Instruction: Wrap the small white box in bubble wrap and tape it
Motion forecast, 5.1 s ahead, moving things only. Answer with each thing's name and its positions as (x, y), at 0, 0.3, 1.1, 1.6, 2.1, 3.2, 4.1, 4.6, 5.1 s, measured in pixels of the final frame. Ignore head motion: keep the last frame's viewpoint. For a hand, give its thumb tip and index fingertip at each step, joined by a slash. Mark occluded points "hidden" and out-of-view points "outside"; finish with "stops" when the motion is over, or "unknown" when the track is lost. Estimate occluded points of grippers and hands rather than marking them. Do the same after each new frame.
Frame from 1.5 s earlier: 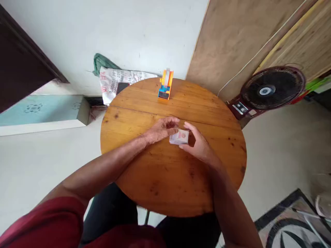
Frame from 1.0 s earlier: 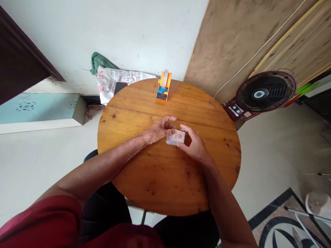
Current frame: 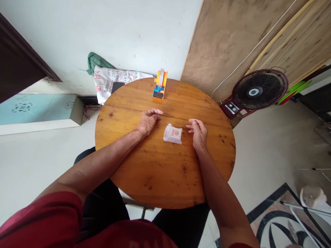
left hand: (158, 118)/(162, 113) (158, 119)/(162, 116) (157, 118)/(159, 114) (156, 117)/(160, 113) (157, 118)/(161, 114) (159, 120)/(164, 116) (171, 124)/(169, 121) (171, 124)/(169, 122) (175, 131)/(177, 124)
right hand: (194, 121)/(191, 121) (194, 121)/(191, 121) (201, 120)/(198, 121) (190, 126)/(186, 123) (199, 128)/(200, 123) (191, 127)/(190, 127) (191, 128)/(189, 123) (191, 128)/(188, 124) (194, 124)/(191, 122)

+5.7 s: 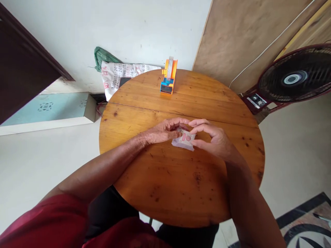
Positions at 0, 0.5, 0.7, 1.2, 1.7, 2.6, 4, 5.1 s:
pinkish bubble wrap sheet: (184, 141) (184, 140) (184, 140) (183, 140) (184, 139) (187, 140) (183, 141) (187, 128)
left hand: (189, 137)/(195, 126) (186, 137)/(192, 125) (185, 136)/(191, 125) (181, 136)/(190, 124) (181, 135)/(189, 123) (183, 136)/(191, 125) (188, 133)/(189, 129) (178, 117)/(176, 112)
right hand: (191, 141)/(191, 138) (191, 135)/(190, 137) (194, 133)/(192, 136) (193, 134)/(191, 136) (191, 137)/(191, 136) (203, 126)/(200, 128) (221, 117)/(219, 116) (207, 117)/(206, 121)

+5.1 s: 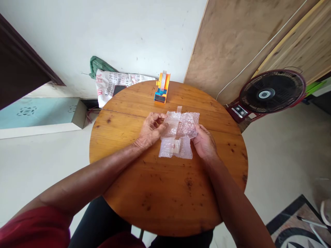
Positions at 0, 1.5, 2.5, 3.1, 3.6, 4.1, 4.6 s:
pinkish bubble wrap sheet: (178, 135) (179, 129) (180, 135) (176, 145) (173, 144) (175, 143) (168, 143)
left hand: (170, 125)/(168, 120) (160, 120)/(157, 111) (181, 159)/(182, 153) (183, 198)/(176, 200) (184, 173)/(186, 170) (189, 177)/(186, 170) (189, 177)/(189, 168)
right hand: (196, 125)/(195, 128) (201, 125)/(202, 124) (199, 126)/(202, 120) (199, 128)/(201, 120) (200, 130)/(206, 119) (199, 129)/(205, 121) (196, 136)/(191, 132)

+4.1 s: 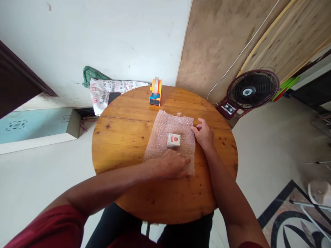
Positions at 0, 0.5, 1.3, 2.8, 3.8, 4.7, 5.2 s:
small white box with red logo: (174, 141) (174, 141) (174, 141) (174, 141) (174, 140) (195, 133) (208, 143)
left hand: (185, 170)/(183, 165) (186, 170)/(185, 163) (187, 143)/(190, 143) (170, 146)/(179, 129) (171, 149)/(178, 124) (176, 152)/(181, 125) (173, 158)/(182, 138)
right hand: (192, 127)/(197, 120) (187, 132)/(183, 129) (181, 133)/(177, 126) (185, 133)/(180, 129) (186, 137)/(179, 132) (199, 138)/(198, 130) (207, 140)/(205, 131)

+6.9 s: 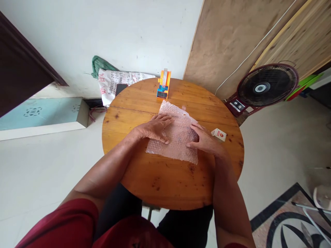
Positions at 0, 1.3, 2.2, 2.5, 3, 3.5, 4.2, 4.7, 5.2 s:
left hand: (168, 144)/(175, 121) (169, 135)/(174, 123) (172, 139)/(175, 131) (173, 139)/(176, 132) (173, 144)/(183, 139) (171, 145)/(184, 139) (171, 145)/(182, 139) (172, 145)/(182, 140) (175, 150)/(183, 139)
right hand: (188, 144)/(188, 126) (188, 133)/(189, 125) (189, 133)/(194, 122) (189, 133)/(191, 123) (190, 134)/(191, 127) (189, 134)/(187, 129) (188, 141)/(188, 130) (191, 137)/(190, 131) (197, 135)/(193, 129)

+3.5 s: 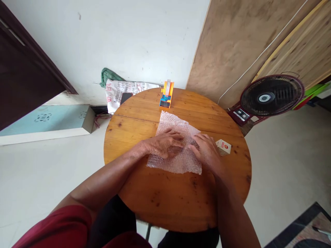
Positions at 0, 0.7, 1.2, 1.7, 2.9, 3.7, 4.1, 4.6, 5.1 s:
small white box with red logo: (223, 147) (223, 147) (223, 147) (223, 147) (201, 152) (196, 153) (195, 151) (183, 147) (179, 144)
left hand: (173, 155)/(186, 150) (172, 156)/(184, 150) (173, 156)/(184, 151) (176, 161)/(185, 149) (181, 168)/(194, 154) (180, 167)/(195, 154) (179, 166)/(192, 156) (174, 141)/(185, 139) (173, 140)/(185, 134)
right hand: (191, 145)/(190, 139) (190, 152)/(190, 140) (193, 147)/(193, 141) (200, 146)/(196, 139) (205, 157)/(199, 141) (198, 156)/(191, 142) (196, 150)/(190, 144) (181, 151)/(179, 137) (181, 151)/(178, 138)

